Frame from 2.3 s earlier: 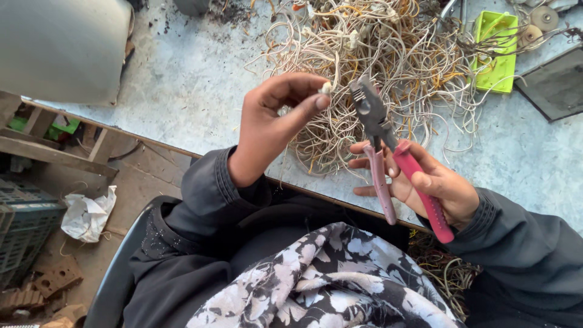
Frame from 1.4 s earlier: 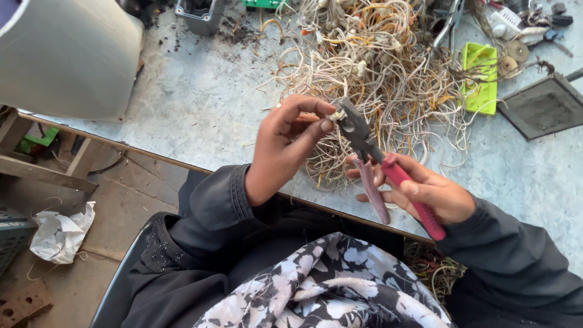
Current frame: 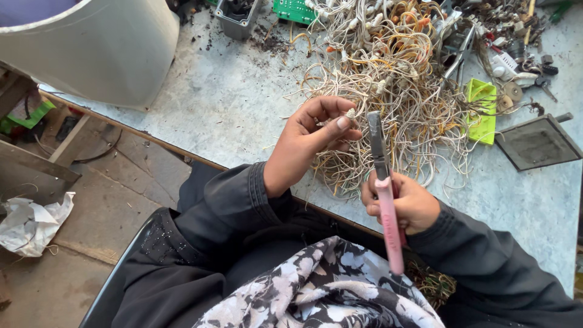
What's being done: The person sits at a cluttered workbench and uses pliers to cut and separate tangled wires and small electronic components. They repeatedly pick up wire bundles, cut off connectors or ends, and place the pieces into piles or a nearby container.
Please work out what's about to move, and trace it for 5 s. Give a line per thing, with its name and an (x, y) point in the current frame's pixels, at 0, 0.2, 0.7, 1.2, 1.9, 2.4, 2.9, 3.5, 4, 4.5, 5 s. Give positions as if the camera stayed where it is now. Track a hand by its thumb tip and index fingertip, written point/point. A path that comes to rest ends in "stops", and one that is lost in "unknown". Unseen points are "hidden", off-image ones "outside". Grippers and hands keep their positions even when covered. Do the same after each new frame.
pliers with red and pink handles: (383, 185) (387, 183) (388, 182) (380, 171) (372, 170) (374, 171) (376, 169) (393, 164) (364, 187) (351, 216) (342, 215)
bunch of white wires with knotted ends: (352, 114) (353, 115) (348, 113) (355, 126) (357, 129) (354, 129) (355, 131) (323, 115) (402, 28) (561, 102) (581, 109)
left hand: (343, 121)/(351, 108) (344, 123)/(351, 110) (344, 123)/(346, 110) (353, 136)/(349, 108) (350, 139)/(348, 118) (352, 142)/(349, 121) (354, 140)/(358, 123) (330, 119)/(331, 102) (402, 49)/(403, 23) (556, 103)/(575, 92) (574, 114)/(582, 103)
right hand: (374, 206)/(379, 193) (377, 199)/(380, 195) (391, 204)/(376, 196) (375, 190)/(358, 178) (387, 222)/(347, 159) (362, 199)/(350, 185) (370, 197)/(345, 166) (386, 188)/(356, 156) (358, 211)/(331, 181) (328, 206)/(315, 193) (319, 205)/(310, 217)

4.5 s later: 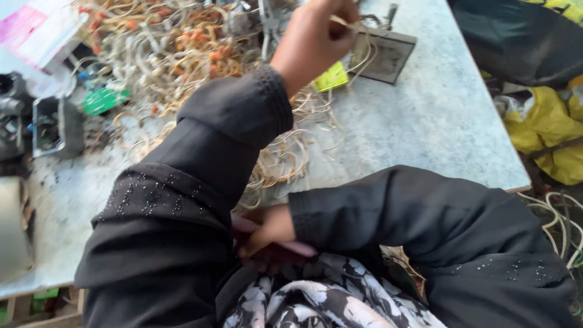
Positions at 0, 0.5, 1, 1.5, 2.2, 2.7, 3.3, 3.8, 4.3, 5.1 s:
pliers with red and pink handles: (273, 244) (270, 246) (268, 244) (268, 241) (233, 230) (228, 146) (236, 116) (234, 141) stops
bunch of white wires with knotted ends: (355, 27) (364, 28) (357, 32) (355, 16) hidden hidden hidden (180, 153) (169, 127) (142, 66)
left hand: (355, 30)/(356, 13) (364, 37)/(361, 23) (356, 35)/(352, 23) (347, 26)/(341, 9) outside unknown
right hand: (245, 254)/(235, 245) (239, 257)/(244, 268) (240, 257)/(245, 269) (242, 252)/(245, 264) (258, 253)/(249, 252) (286, 164)/(263, 132) (281, 123)/(280, 93) (297, 127)/(302, 100) (281, 105)/(281, 96) (121, 19)/(113, 20)

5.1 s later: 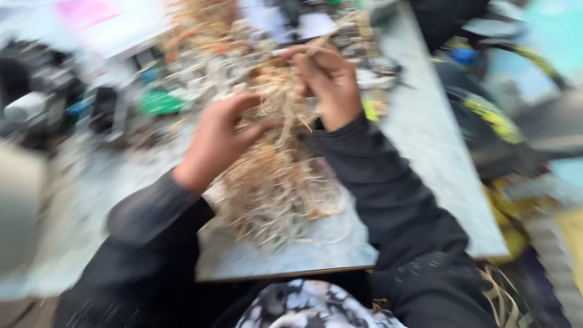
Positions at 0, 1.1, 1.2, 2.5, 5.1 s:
bunch of white wires with knotted ends: (290, 87) (261, 106) (261, 107) (464, 21) (255, 134)
left hand: (274, 119)/(263, 95) (244, 90)/(251, 84) (251, 99)/(253, 92) (224, 116)/(225, 64) (273, 139)/(273, 120)
right hand: (307, 56)/(293, 54) (273, 119)/(260, 100) (274, 112)/(268, 97) (528, 5)/outside (276, 139)/(287, 127)

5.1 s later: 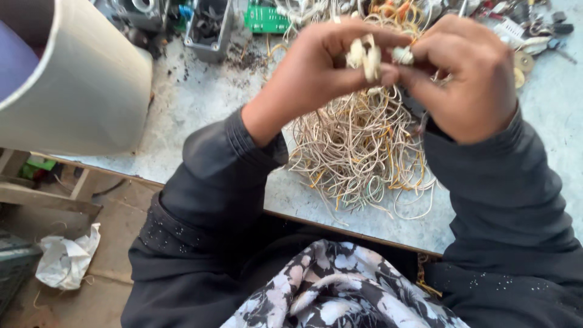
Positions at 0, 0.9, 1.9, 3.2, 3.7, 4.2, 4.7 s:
bunch of white wires with knotted ends: (366, 56) hidden (287, 23) (272, 5) (229, 7) (218, 11) outside
right hand: (391, 68)/(412, 54) (370, 81)/(366, 67) (362, 74)/(357, 42) (436, 11)/(434, 14) (487, 0)/outside (353, 57)/(344, 38) outside

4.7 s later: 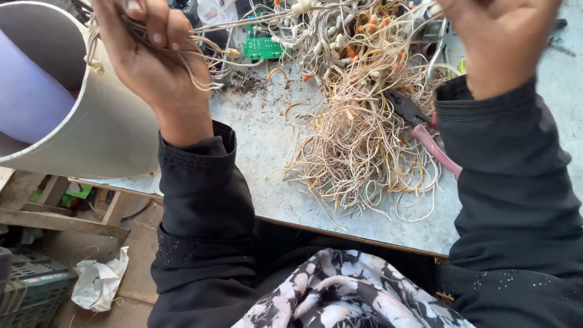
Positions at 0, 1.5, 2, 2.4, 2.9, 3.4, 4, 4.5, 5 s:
bunch of white wires with knotted ends: (159, 38) (270, 52) (293, 65) (310, 79) (313, 76) (289, 64) (304, 70) (223, 49) (201, 33)
left hand: (92, 7)/(132, 22) (314, 18)/(309, 23) (325, 41)/(302, 51) (345, 69)/(331, 57) (343, 57)/(352, 44) (276, 36)/(296, 28) (320, 50)/(333, 47) (201, 6)/outside outside
right hand: (443, 0)/outside outside (364, 66)/(372, 45) (366, 68)/(357, 53) (348, 72)/(363, 28) (341, 85)/(335, 65) (327, 95)/(330, 58) (320, 107)/(326, 48) (329, 107)/(323, 100)

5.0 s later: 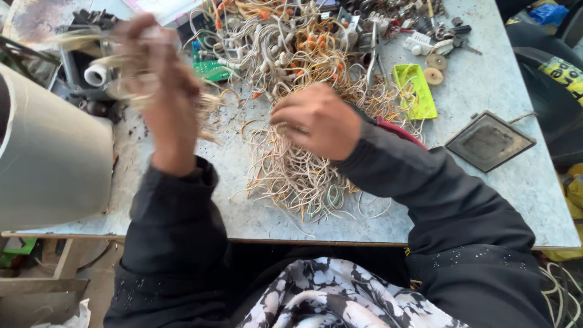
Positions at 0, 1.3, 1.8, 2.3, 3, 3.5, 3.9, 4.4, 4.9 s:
bunch of white wires with knotted ends: (150, 73) (204, 100) (264, 118) (237, 93) (213, 91) (181, 100) (165, 97) (171, 102) (259, 108)
left hand: (159, 40)/(155, 28) (227, 68)/(230, 59) (299, 115)/(295, 79) (254, 77)/(265, 64) (200, 61)/(216, 51) (123, 58)/(146, 75) (115, 62)/(133, 80) (127, 64)/(148, 77) (291, 110)/(287, 94)
right hand: (284, 126)/(277, 121) (320, 76)/(326, 70) (307, 98)/(304, 86) (298, 96)/(292, 84) (321, 95)/(315, 87) (311, 110)/(297, 102) (363, 81)/(355, 80) (335, 81)/(328, 78) (315, 85)/(314, 82)

